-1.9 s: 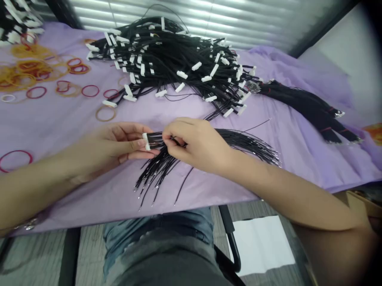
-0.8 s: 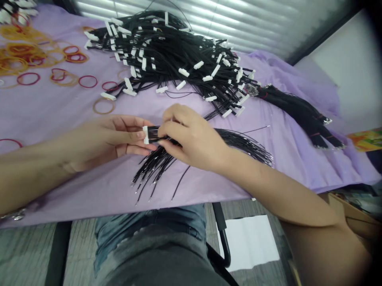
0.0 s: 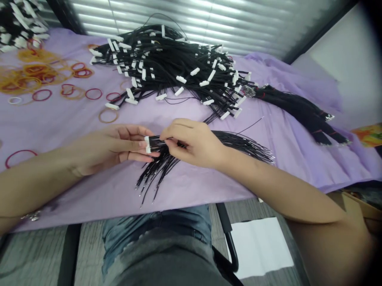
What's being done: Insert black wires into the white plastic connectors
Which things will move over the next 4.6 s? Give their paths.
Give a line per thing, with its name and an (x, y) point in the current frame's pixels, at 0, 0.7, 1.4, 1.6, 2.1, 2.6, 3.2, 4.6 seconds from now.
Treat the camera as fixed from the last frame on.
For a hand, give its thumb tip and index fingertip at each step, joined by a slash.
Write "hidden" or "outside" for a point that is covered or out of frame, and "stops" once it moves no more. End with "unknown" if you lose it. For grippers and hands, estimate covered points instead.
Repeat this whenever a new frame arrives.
white connector with attached black wires: (148, 145) (148, 144) (148, 144) (148, 145) (139, 129) (141, 134) (144, 139) (150, 146)
bundle of loose black wires: (169, 159) (169, 159) (169, 159) (169, 159) (191, 137) (196, 139) (195, 139) (175, 167)
single black wire: (182, 145) (174, 145) (173, 145) (172, 146) hidden hidden hidden hidden
left hand: (152, 146)/(156, 138) (151, 146)/(154, 139) (150, 146)/(152, 137) (151, 148)/(151, 138) (147, 139)/(147, 126) unknown
right hand: (170, 139)/(162, 143) (166, 143)/(166, 146) (163, 144)/(164, 147) (161, 146)/(162, 148) (161, 167)/(160, 168) (157, 161)/(158, 160) (161, 161)/(164, 165) (171, 147)/(173, 152)

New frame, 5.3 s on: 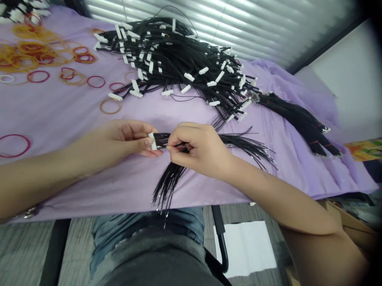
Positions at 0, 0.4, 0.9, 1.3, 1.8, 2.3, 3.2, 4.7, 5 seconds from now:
right hand: (173, 148)/(173, 153) (174, 143)/(174, 150) (176, 144)/(175, 150) (173, 146)/(174, 152) (173, 147)/(174, 154) (167, 145)/(169, 153) (164, 143)/(164, 149) (161, 167)/(164, 172) (163, 164)/(156, 167)

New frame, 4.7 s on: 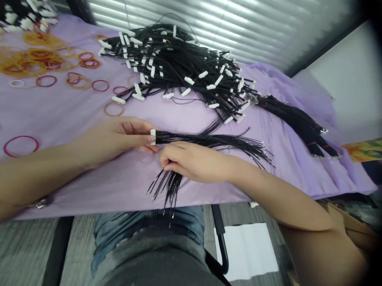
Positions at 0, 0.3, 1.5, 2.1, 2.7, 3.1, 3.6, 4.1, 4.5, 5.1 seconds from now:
left hand: (159, 141)/(160, 140) (159, 142)/(160, 139) (161, 136)/(161, 137) (158, 136)/(162, 137) (158, 141)/(163, 140) (158, 142)/(164, 140) (159, 144)/(164, 143) (161, 145)/(164, 141) (161, 144)/(165, 142) (162, 148)/(165, 143)
right hand: (163, 167)/(165, 171) (164, 164)/(158, 167) (182, 137)/(188, 143) (181, 137)/(187, 143) (179, 140)/(185, 147) (177, 142)/(179, 148) (174, 143)/(176, 148) (173, 138)/(177, 147) (174, 139)/(178, 148) (170, 143)/(175, 149)

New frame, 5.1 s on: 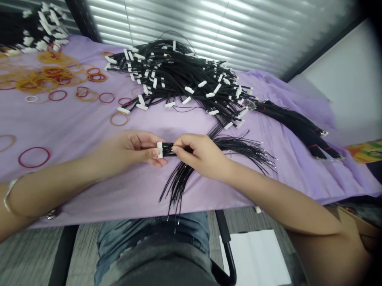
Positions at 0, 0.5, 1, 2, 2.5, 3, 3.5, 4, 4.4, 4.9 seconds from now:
bundle of loose black wires: (185, 168) (185, 168) (185, 168) (185, 168) (185, 168) (185, 168) (185, 168) (185, 168) (185, 168) (181, 175)
left hand: (166, 155)/(169, 150) (167, 156)/(168, 153) (167, 155)/(168, 152) (164, 148)/(167, 149) (165, 149)/(168, 150) (162, 149)/(166, 153) (164, 150)/(162, 156) (165, 151)/(167, 152) (168, 151)/(164, 156) (165, 149)/(164, 147)
right hand: (174, 150)/(178, 156) (172, 150)/(175, 156) (172, 149)/(174, 154) (174, 146)/(174, 146) (175, 152)/(175, 152) (175, 150)/(176, 154) (174, 150)/(174, 152) (170, 150)/(175, 153) (171, 152)/(174, 150) (181, 176)/(183, 170)

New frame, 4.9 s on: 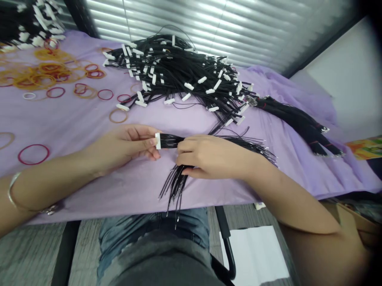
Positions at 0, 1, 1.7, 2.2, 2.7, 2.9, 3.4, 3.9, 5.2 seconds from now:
white connector with attached black wires: (158, 141) (158, 140) (158, 140) (158, 142) (159, 142) (159, 143) (160, 138) (159, 140) (155, 134)
bundle of loose black wires: (180, 172) (198, 150) (188, 166) stops
left hand: (164, 145)/(164, 144) (163, 144)/(163, 144) (162, 144)/(162, 144) (163, 144)/(166, 143) (164, 144)/(166, 146) (163, 146)/(168, 145) (163, 139)/(166, 142) (162, 143)/(166, 142) (157, 135)/(159, 136)
right hand: (180, 172)/(183, 166) (167, 184)/(164, 180) (167, 172)/(168, 176) (176, 145)/(183, 149) (177, 140)/(180, 143) (174, 141)/(177, 144) (180, 133)/(180, 140) (178, 140)/(182, 144) (162, 183)/(156, 163)

